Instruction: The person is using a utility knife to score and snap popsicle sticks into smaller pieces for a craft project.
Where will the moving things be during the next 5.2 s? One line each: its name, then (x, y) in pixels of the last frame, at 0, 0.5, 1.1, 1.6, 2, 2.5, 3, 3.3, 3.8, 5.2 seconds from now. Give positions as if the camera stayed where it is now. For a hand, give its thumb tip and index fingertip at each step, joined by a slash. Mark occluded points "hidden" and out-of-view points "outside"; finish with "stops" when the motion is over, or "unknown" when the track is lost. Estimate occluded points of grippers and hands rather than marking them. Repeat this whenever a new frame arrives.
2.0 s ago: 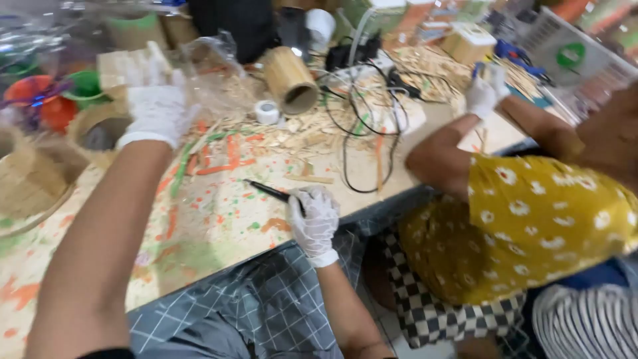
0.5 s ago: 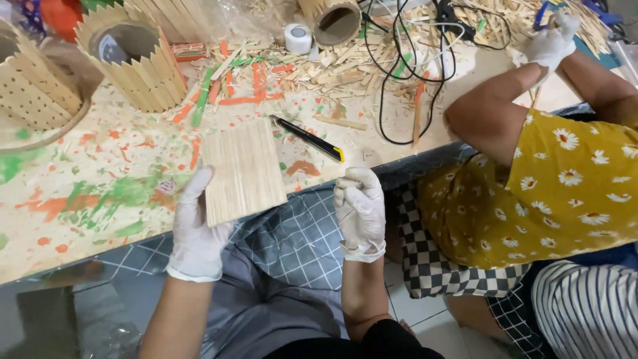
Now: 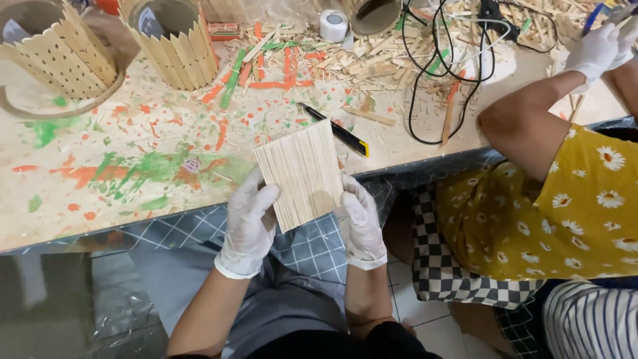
black and yellow utility knife: (337, 131) (337, 131) (337, 131) (337, 131) (337, 131) (337, 131) (330, 128) (337, 129) (350, 138) (297, 186)
bundle of popsicle sticks: (300, 176) (313, 183) (320, 184) (325, 193) (315, 174) (295, 168) (282, 168) (268, 169) (256, 160) (255, 158)
left hand: (281, 184)/(273, 153) (314, 198)/(286, 160) (307, 193)/(280, 172) (310, 196)/(296, 182) (304, 195)/(282, 180) (293, 167)/(293, 145) (252, 145)/(278, 137) (221, 152)/(258, 138) (213, 158)/(239, 136) (224, 168)/(254, 130)
right hand: (345, 187)/(334, 169) (320, 194)/(327, 176) (318, 195)/(333, 187) (315, 193)/(333, 183) (317, 188)/(334, 175) (299, 169)/(312, 149) (332, 153)/(344, 140) (338, 143)/(350, 129) (340, 160)/(344, 141) (315, 206)/(303, 190)

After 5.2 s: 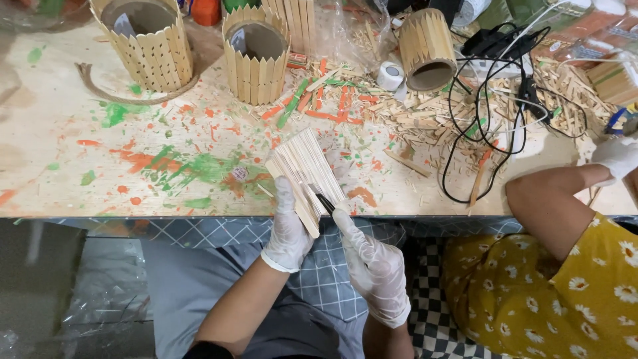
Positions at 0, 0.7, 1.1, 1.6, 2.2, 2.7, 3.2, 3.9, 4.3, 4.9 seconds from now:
black and yellow utility knife: (334, 212) (330, 208) (338, 212) (336, 206) (332, 201) (344, 205) (328, 210) (377, 219) (404, 217) (393, 217)
bundle of popsicle sticks: (306, 178) (313, 184) (305, 176) (308, 181) (308, 179) (306, 178) (304, 180) (286, 156) (324, 151) (324, 151)
left hand: (279, 182)/(305, 152) (300, 182)/(327, 162) (282, 175)/(309, 151) (294, 179)/(335, 161) (296, 180)/(332, 162) (291, 179)/(309, 159) (293, 179)/(319, 159) (267, 150)/(286, 131) (346, 184)/(340, 121) (322, 154)/(325, 135)
right hand: (349, 236)/(348, 219) (347, 236)/(341, 222) (354, 235)/(349, 218) (347, 227)/(347, 214) (337, 226)/(353, 224) (360, 235)/(372, 227) (340, 237)/(358, 242) (386, 249)/(392, 227) (415, 252)/(419, 230) (405, 248)/(397, 223)

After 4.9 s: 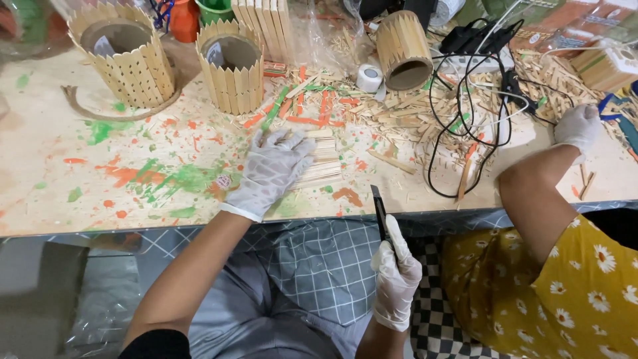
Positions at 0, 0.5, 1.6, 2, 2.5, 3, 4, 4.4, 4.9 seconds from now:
black and yellow utility knife: (383, 219) (375, 221) (368, 222) (366, 222) (364, 224) (365, 223) (363, 224) (348, 250) (333, 265)
single popsicle stick: hidden hidden hidden hidden hidden hidden (307, 198) (307, 240) (305, 260)
left hand: (309, 161)/(311, 142) (263, 150)/(272, 127) (309, 186)/(306, 190) (310, 185)/(303, 198) (312, 185)/(307, 192) (307, 182)/(303, 188) (305, 209)/(304, 200) (301, 242)/(316, 248) (302, 266)/(303, 277)
right hand: (397, 249)/(387, 225) (378, 247)/(387, 224) (369, 247)/(377, 225) (367, 245)/(375, 224) (366, 246)/(373, 225) (366, 247)/(374, 225) (360, 242)/(360, 220) (346, 259)/(335, 246) (327, 270)/(334, 269)

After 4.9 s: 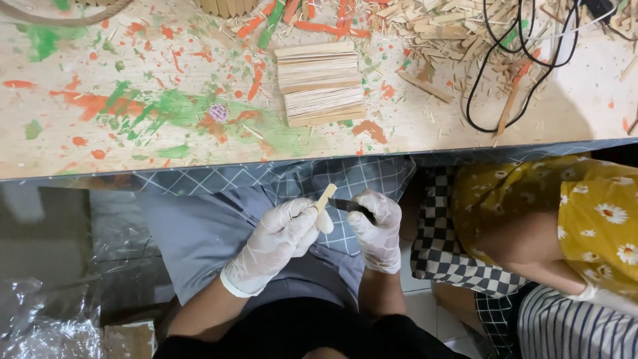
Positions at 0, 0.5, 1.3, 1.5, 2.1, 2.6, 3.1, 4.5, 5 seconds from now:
black and yellow utility knife: (351, 206) (345, 189) (335, 209) (338, 204) (342, 208) (370, 177) (358, 193) (345, 207) (342, 211)
single popsicle stick: (321, 202) (327, 244) (306, 213) (308, 217) (306, 215) (332, 233) (300, 203) (314, 208) (313, 209)
left hand: (317, 209)/(319, 222) (301, 233)/(317, 251) (305, 222)/(313, 219) (316, 237)/(324, 240) (305, 221)/(313, 225) (329, 246)/(332, 245) (305, 208)/(311, 205) (308, 213)/(316, 210) (310, 212)/(316, 216)
right hand: (345, 212)/(351, 209) (336, 191)/(337, 199) (327, 217)/(337, 213) (330, 198)/(338, 198) (330, 210)/(339, 214) (354, 175)/(350, 189) (353, 197)/(350, 208) (336, 212)/(340, 208) (331, 216)/(339, 212)

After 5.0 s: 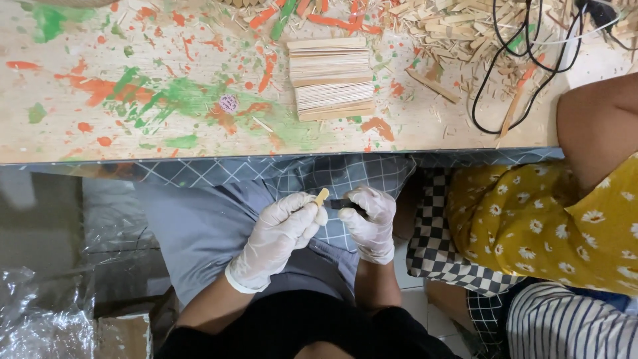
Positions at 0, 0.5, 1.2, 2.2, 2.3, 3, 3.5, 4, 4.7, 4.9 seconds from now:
black and yellow utility knife: (349, 205) (352, 197) (361, 189) (376, 184) (380, 184) (391, 187) stops
single popsicle stick: (318, 202) (305, 208) (312, 206) (308, 199) (307, 185) (226, 89) (230, 97) stops
left hand: (317, 205)/(323, 209) (301, 200)/(318, 199) (319, 211)/(325, 214) (309, 195)/(315, 177) (308, 189)/(308, 174) (244, 86)/(226, 75) (307, 101)/(305, 116) (316, 105)/(311, 121) stops
right hand: (338, 210)/(345, 206) (340, 196)/(344, 200) (353, 182)/(355, 193) (379, 185)/(359, 191) (383, 186)/(359, 189) (391, 186)/(374, 192) stops

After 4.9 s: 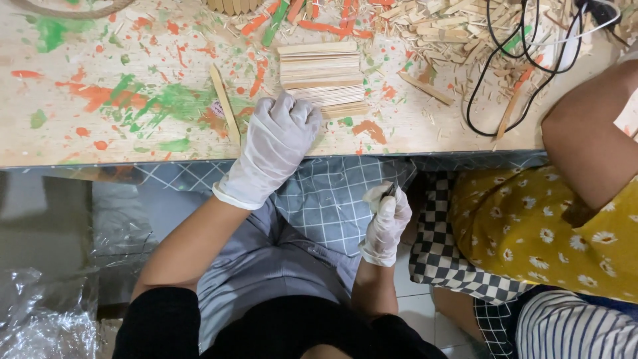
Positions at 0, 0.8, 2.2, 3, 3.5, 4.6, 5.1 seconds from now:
black and yellow utility knife: (390, 192) (391, 190) (355, 194) (358, 167) (353, 155) (349, 150) (347, 150)
single popsicle stick: hidden (339, 116) (341, 174) (340, 129) (342, 129) stops
left hand: (312, 109)/(305, 122) (308, 114)/(303, 128) (321, 191)/(332, 190) (334, 128)/(325, 136) (332, 130)/(328, 131) (336, 126)/(334, 126) (337, 130)/(337, 128)
right hand: (389, 192)/(371, 196) (391, 190)/(371, 196) (355, 197)/(341, 197) (360, 180)/(368, 147) (353, 180)/(347, 160) (353, 179)/(350, 157) (356, 190)/(351, 149)

